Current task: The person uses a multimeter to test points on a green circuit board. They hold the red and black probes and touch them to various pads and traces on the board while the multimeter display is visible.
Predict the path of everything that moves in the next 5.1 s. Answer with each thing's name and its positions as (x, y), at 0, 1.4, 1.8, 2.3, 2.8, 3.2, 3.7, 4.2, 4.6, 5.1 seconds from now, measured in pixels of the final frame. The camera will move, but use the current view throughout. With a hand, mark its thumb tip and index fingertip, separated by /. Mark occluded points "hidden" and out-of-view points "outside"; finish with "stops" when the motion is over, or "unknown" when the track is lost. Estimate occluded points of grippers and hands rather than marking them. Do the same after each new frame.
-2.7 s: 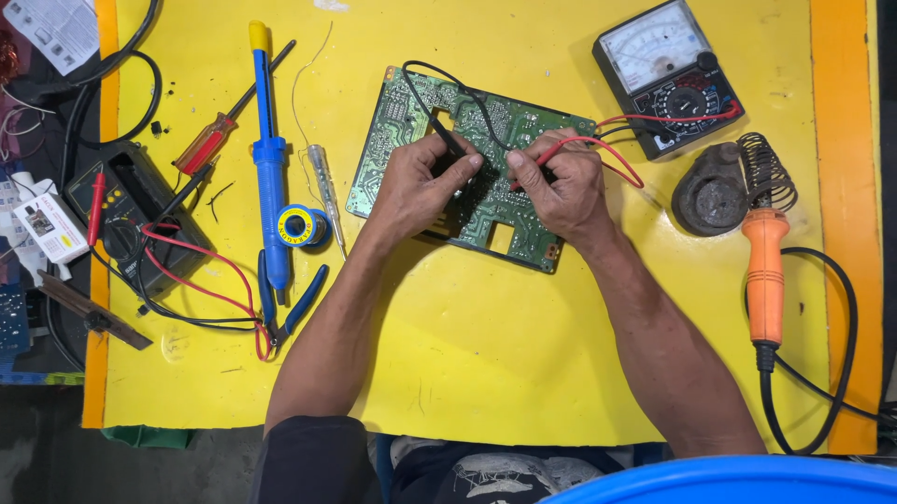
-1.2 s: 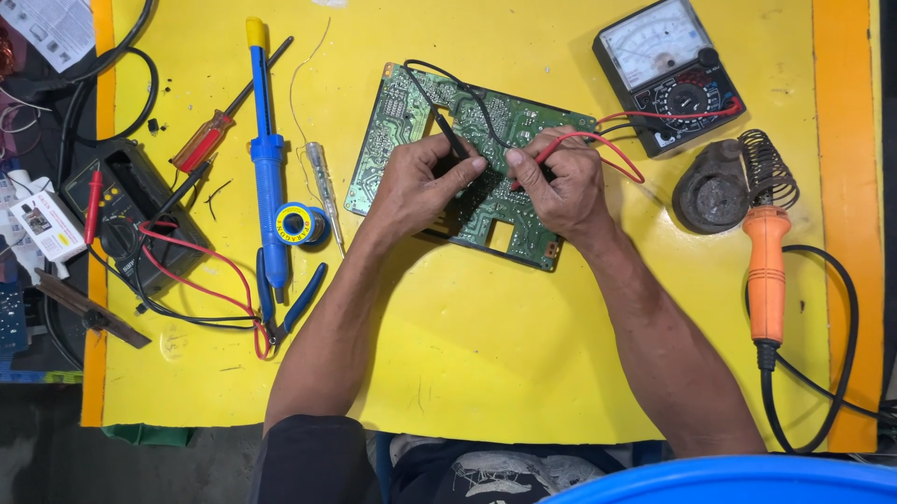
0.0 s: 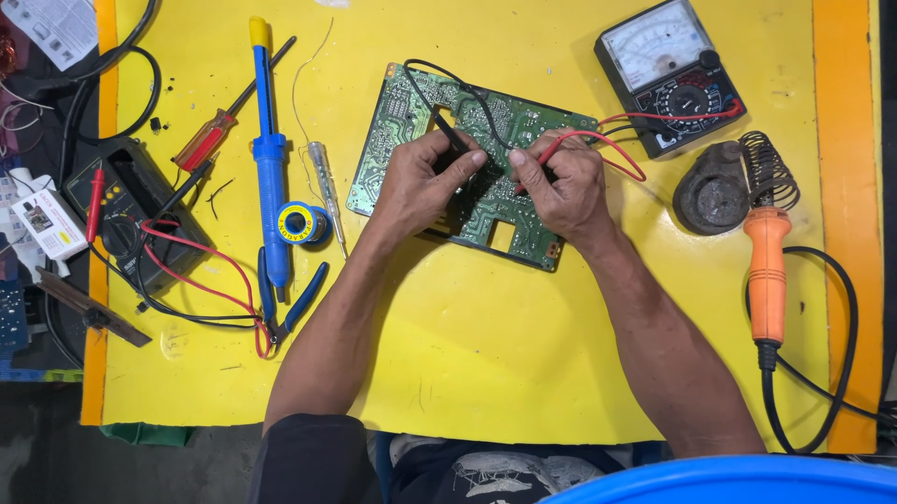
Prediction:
left hand: (483, 152)/(482, 156) (489, 156)/(486, 159) (489, 156)/(486, 159) (489, 155)/(486, 158) (493, 161)/(490, 164) (492, 164)/(489, 164) (493, 171)/(488, 173) (493, 158)/(491, 160) stops

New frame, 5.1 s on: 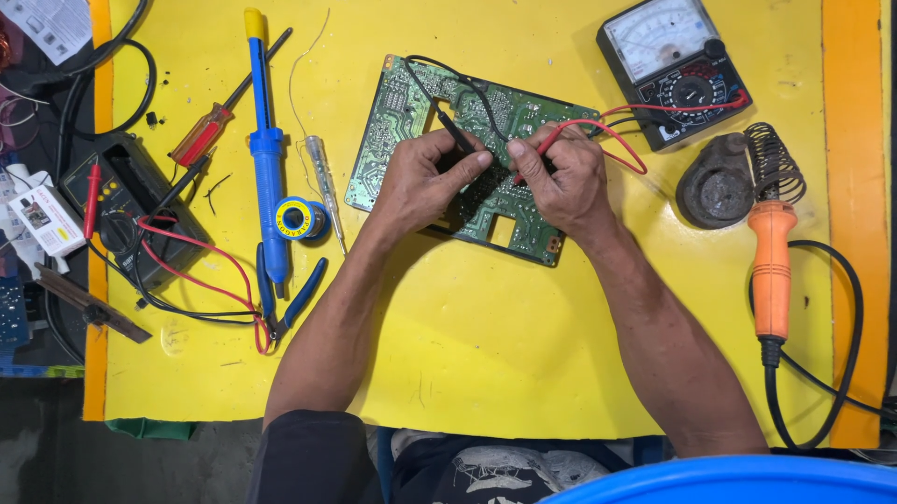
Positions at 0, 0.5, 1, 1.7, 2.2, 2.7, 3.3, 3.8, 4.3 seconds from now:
left hand: (489, 156)/(486, 157) (489, 151)/(488, 151) (488, 154)/(487, 154) (490, 148)/(489, 148) (488, 149)/(487, 152) (488, 154)/(485, 156) (489, 149)/(488, 152) (486, 147)/(485, 149) (473, 133)/(477, 134)

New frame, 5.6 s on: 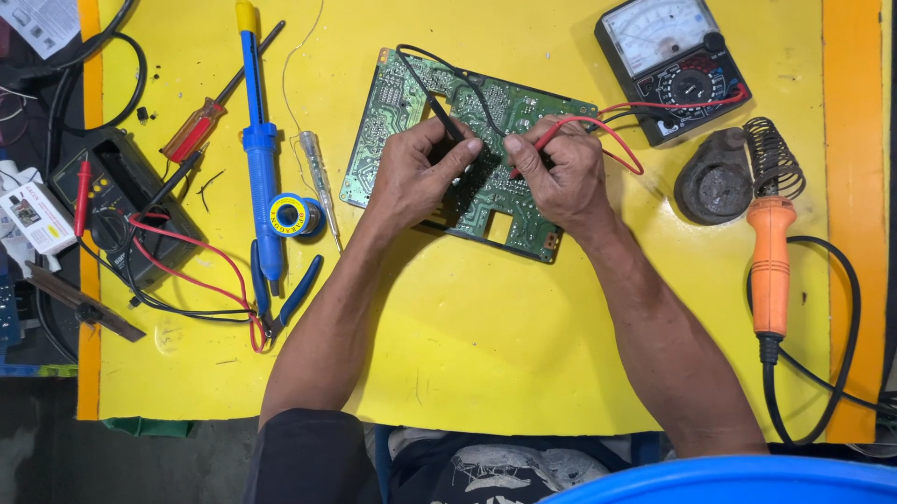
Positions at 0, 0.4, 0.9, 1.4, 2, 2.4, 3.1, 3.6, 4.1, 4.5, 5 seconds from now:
black multimeter probe: (448, 125) (448, 125) (450, 126) (451, 126) (438, 120) (403, 102) (396, 97) (372, 88) (360, 86) (353, 83) (412, 106)
left hand: (479, 139)/(476, 146) (478, 136)/(475, 140) (483, 146)/(479, 151) (484, 145)/(481, 148) (468, 129)/(465, 132) (430, 113)/(432, 119) (425, 108)/(427, 117) (408, 98)/(409, 105) (392, 94)/(396, 100) (387, 91)/(391, 98) (441, 115)/(445, 128)

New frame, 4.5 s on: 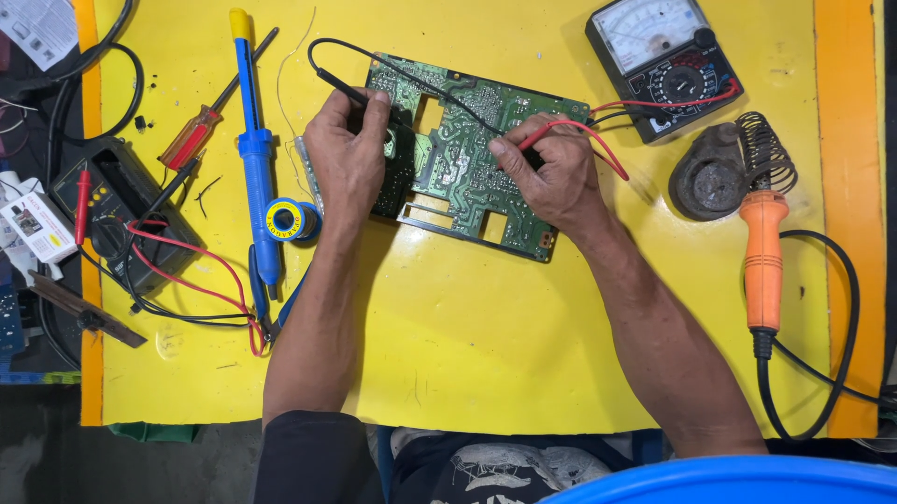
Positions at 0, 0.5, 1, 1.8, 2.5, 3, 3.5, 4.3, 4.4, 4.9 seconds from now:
black multimeter probe: (345, 88) (403, 109) (424, 116) (425, 116) (433, 121) stops
left hand: (379, 95)/(383, 102) (432, 118)/(437, 130) (458, 127)/(456, 142) (458, 127)/(458, 141) (467, 137)/(461, 144) stops

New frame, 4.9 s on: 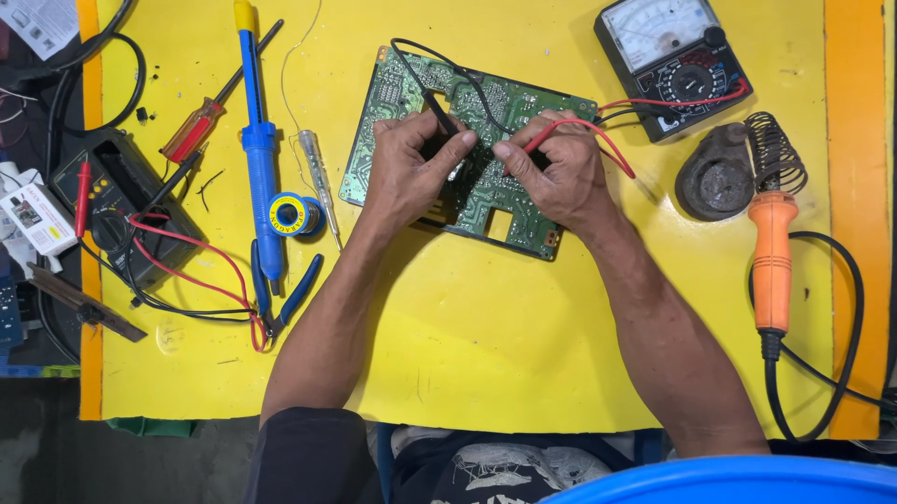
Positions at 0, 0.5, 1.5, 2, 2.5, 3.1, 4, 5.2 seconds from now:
black multimeter probe: (442, 116) (446, 119) (452, 133) (449, 128) (447, 129) (457, 137) stops
left hand: (475, 135)/(469, 141) (479, 143)/(470, 147) (485, 157)/(478, 148) (486, 153)/(476, 144) (485, 153)/(475, 145) (491, 161)/(483, 154) (496, 159)/(486, 153) (499, 162)/(491, 156)

